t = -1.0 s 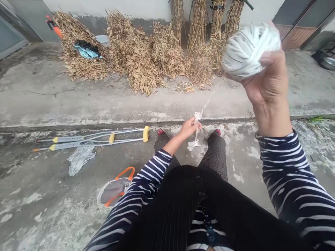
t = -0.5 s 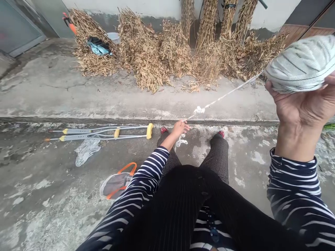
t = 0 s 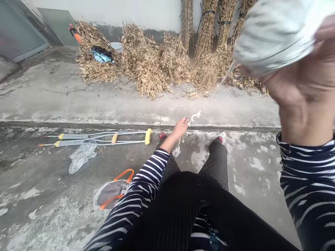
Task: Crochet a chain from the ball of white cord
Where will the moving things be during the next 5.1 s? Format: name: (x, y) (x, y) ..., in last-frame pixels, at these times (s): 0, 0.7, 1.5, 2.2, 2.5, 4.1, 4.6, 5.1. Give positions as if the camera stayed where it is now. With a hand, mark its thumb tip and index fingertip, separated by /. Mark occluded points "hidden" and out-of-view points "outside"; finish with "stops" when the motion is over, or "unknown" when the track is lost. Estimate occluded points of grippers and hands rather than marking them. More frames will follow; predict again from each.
ball of white cord: (280, 33) (234, 83) (254, 47) hidden hidden hidden hidden (225, 26)
left hand: (187, 126)/(189, 119) (216, 87)/(217, 93) (204, 111)/(205, 114) (195, 136)/(195, 137) (194, 122)/(195, 114) (205, 96)/(205, 99) (201, 136)/(200, 139) (207, 49)/(207, 48)
right hand: (282, 35)/(288, 1) (248, 78)/(226, 67) (274, 42)/(252, 25) unknown

